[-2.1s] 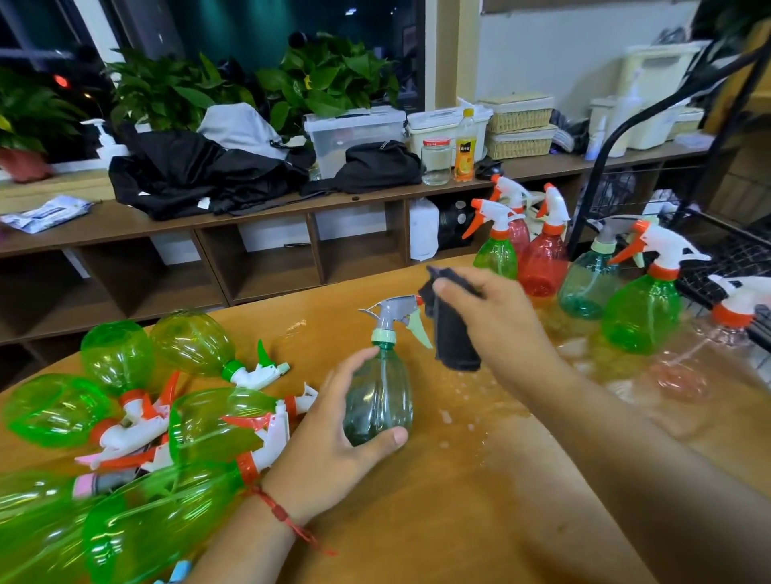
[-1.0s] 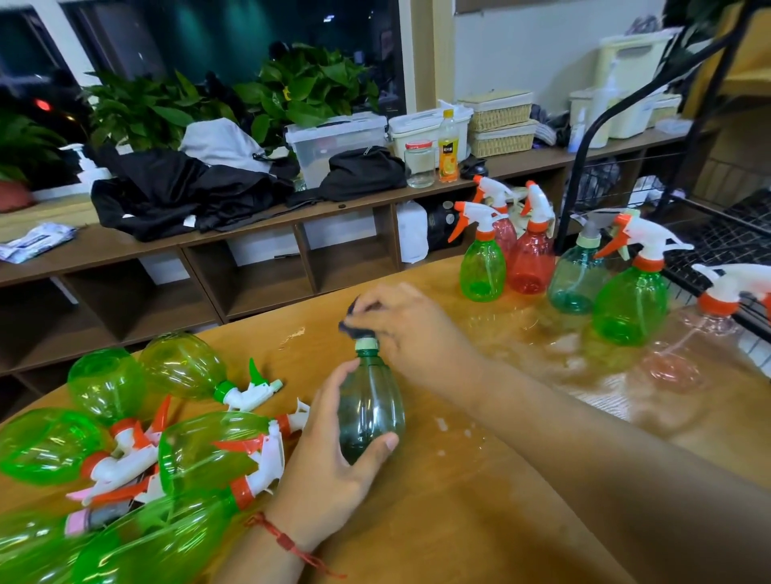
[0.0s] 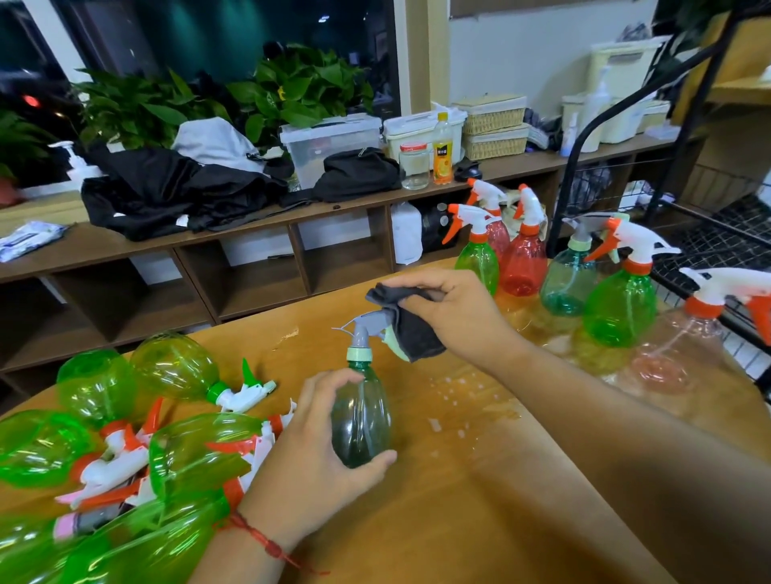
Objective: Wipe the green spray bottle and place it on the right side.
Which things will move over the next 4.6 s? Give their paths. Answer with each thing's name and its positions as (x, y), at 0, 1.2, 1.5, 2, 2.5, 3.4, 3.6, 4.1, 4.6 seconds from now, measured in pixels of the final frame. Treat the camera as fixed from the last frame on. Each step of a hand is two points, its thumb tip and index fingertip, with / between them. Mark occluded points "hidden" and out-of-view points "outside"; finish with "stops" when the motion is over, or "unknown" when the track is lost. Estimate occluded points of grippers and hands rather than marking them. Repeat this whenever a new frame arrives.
smoky green spray bottle with grey head: (360, 413) (358, 411) (357, 411) (337, 391) (303, 350) (337, 374) (345, 382) (327, 400) (329, 405)
dark grey cloth: (410, 323) (407, 351) (403, 352) (423, 348) (439, 338) (444, 357) (444, 354) (429, 295) (358, 337)
left hand: (393, 460)/(367, 381) (382, 450)/(365, 375) (381, 453)/(367, 376) (358, 444)/(370, 372) (287, 367)/(286, 343) (362, 414)/(305, 341) (379, 418)/(323, 329) (367, 397)/(318, 349) (370, 397)/(312, 357)
right hand: (409, 300)/(390, 285) (409, 325)/(386, 316) (394, 321)/(353, 301) (382, 314)/(396, 327) (407, 296)/(401, 304) (397, 325)/(424, 340) (392, 333)/(432, 337) (417, 239)/(411, 250) (361, 324)/(356, 293)

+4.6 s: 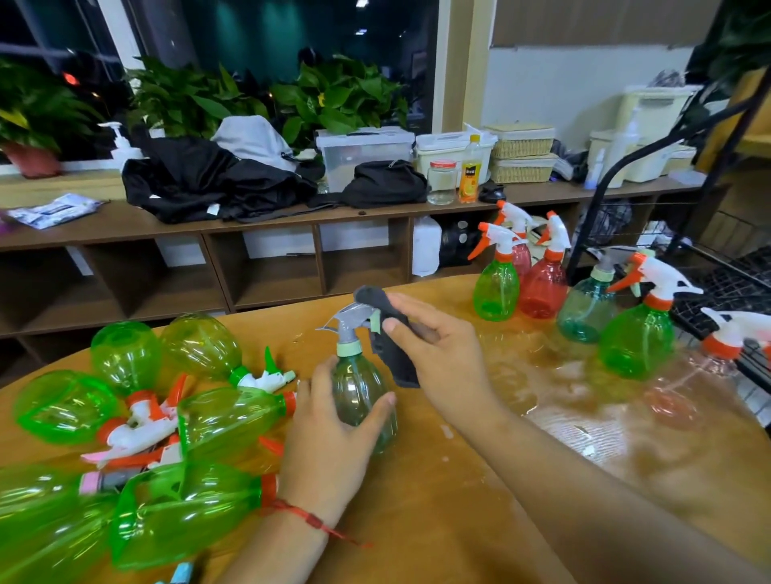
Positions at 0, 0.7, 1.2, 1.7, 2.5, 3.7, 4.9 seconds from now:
smoky green spray bottle with grey head: (361, 395) (358, 395) (479, 405) (591, 325) (544, 304) (554, 324) (554, 324)
dark grey cloth: (388, 337) (394, 341) (612, 401) (717, 335) (610, 300) outside outside
left hand: (393, 395)/(340, 351) (388, 393)/(332, 351) (520, 434)/(480, 351) (606, 342)/(591, 277) (562, 319)/(532, 271) outside outside
right hand: (392, 325)/(391, 295) (404, 349)/(391, 332) (584, 359)/(588, 316) (682, 302)/(701, 314) (598, 271)/(611, 260) outside outside

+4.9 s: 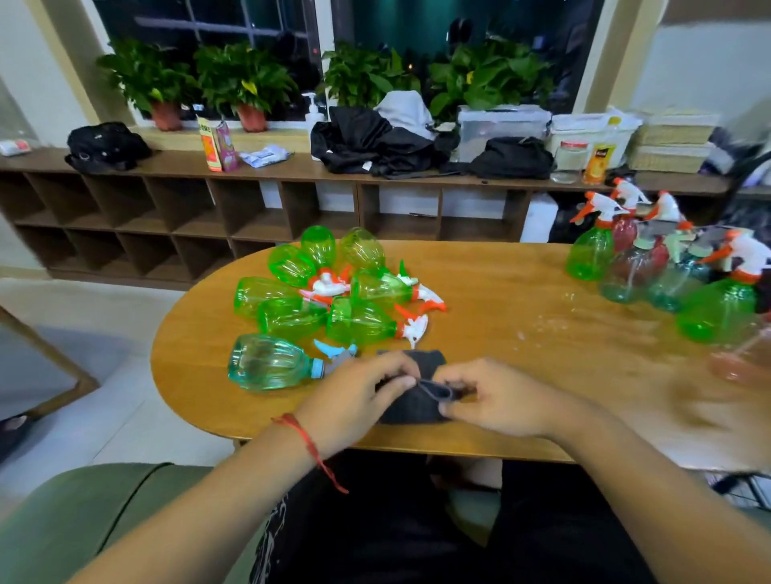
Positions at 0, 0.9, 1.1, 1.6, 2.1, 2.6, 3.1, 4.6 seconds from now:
dark grey cloth: (416, 388) (414, 374) (422, 389) (420, 383) (412, 369) (436, 342) (485, 342) (492, 276)
bright green spray bottle with white and orange head: (359, 323) (359, 323) (359, 323) (359, 323) (359, 323) (369, 324) (385, 315) (465, 315)
left hand: (409, 381)/(412, 382) (406, 403)/(405, 401) (405, 390)/(405, 395) (416, 396)/(417, 387) (394, 341)/(400, 345) (368, 321)/(371, 309) (393, 333)/(397, 300) (492, 318)/(457, 249)
right hand: (441, 405)/(444, 407) (432, 409)/(426, 403) (439, 393)/(438, 400) (435, 388)/(427, 382) (417, 368)/(417, 346) (426, 331)/(431, 315) (490, 318)/(487, 300) (481, 277)/(488, 259)

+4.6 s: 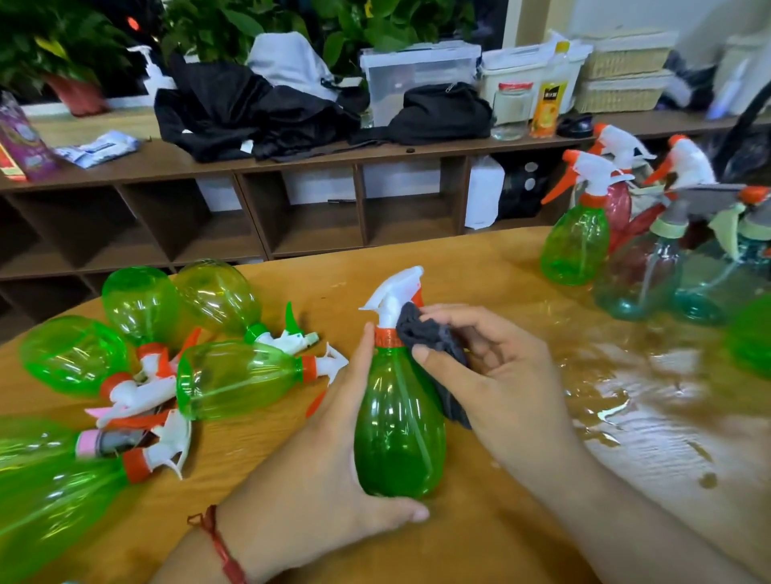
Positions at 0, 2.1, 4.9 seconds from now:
dark grey cloth: (436, 355) (427, 341) (434, 342)
bright green spray bottle with white and orange head: (399, 419) (414, 411) (436, 423)
left hand: (452, 485)/(361, 301) (446, 483)/(401, 333) (469, 510)/(420, 348)
right hand: (416, 356)/(423, 322) (434, 352)/(411, 335) (446, 348)/(419, 327)

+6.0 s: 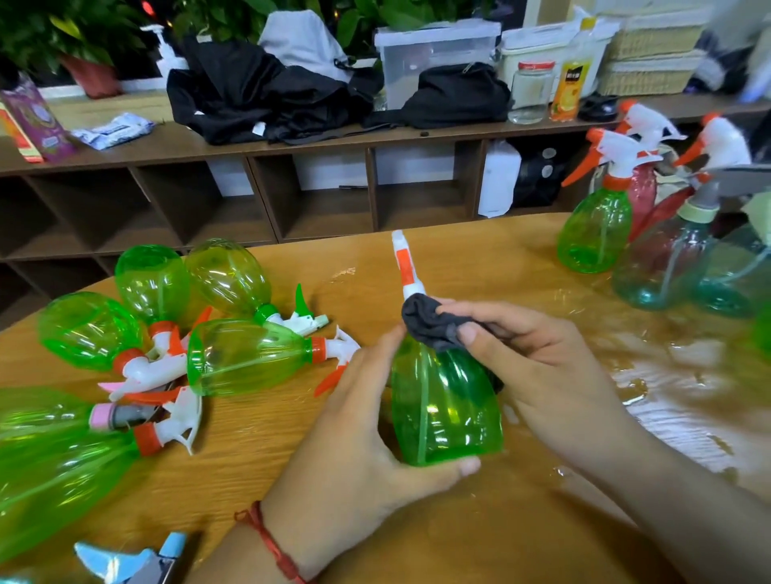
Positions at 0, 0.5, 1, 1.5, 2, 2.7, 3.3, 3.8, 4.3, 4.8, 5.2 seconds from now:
dark grey cloth: (441, 328) (402, 374) (434, 333) (406, 370) (447, 324) (445, 327) (422, 340) (440, 324) (423, 335) (450, 315) (428, 329)
bright green spray bottle with white and orange head: (443, 397) (372, 356) (430, 397) (368, 351) (447, 393) (426, 388) (404, 368) (452, 403) (439, 403) (429, 377) (434, 394)
left hand: (486, 479)/(427, 319) (441, 431)/(370, 296) (467, 459)/(409, 313) (435, 424)/(361, 289) (481, 468)/(420, 315) (463, 464)/(409, 316) (456, 428)/(382, 295) (477, 471)/(421, 323) (483, 459)/(424, 309) (467, 447)/(394, 311) (471, 453)/(420, 318)
right hand: (464, 336)/(439, 314) (435, 381)/(408, 363) (455, 341)/(433, 320) (442, 373)/(410, 357) (471, 331)/(443, 313) (468, 329)/(439, 309) (445, 360)/(422, 333) (466, 328)/(438, 304) (452, 343)/(428, 315) (475, 327)/(443, 302) (455, 336)/(429, 307)

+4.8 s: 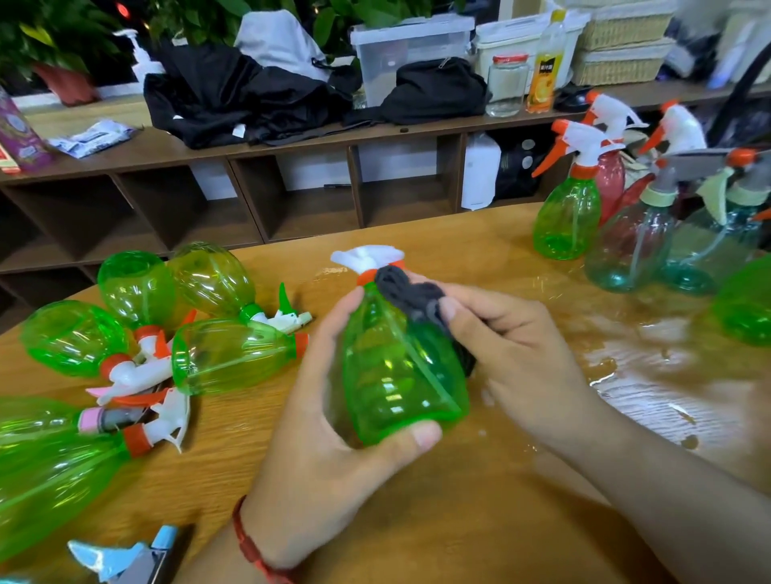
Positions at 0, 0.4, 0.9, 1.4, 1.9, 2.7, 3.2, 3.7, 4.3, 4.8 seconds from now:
dark grey cloth: (419, 303) (400, 319) (431, 295) (410, 313) (433, 287) (432, 327) (407, 351) (400, 349) (401, 381) (440, 339)
bright green spray bottle with white and orange head: (400, 364) (406, 379) (391, 351) (384, 347) (414, 363) (385, 354) (308, 308) (332, 324) (329, 314) (343, 319)
left hand: (437, 426)/(366, 303) (443, 433)/(390, 308) (415, 378)/(351, 294) (414, 394)/(344, 285) (439, 426)/(370, 289) (386, 351)/(385, 309) (306, 307)/(280, 274) (297, 309)/(354, 294) (289, 304)/(350, 293) (312, 299)/(336, 286)
right hand: (442, 314)/(413, 292) (425, 324)/(400, 298) (438, 304)/(405, 276) (429, 325)/(403, 296) (441, 305)/(396, 291) (387, 376)/(384, 320) (408, 344)/(385, 305) (405, 349)/(397, 328) (401, 372)/(386, 349) (428, 325)/(429, 307)

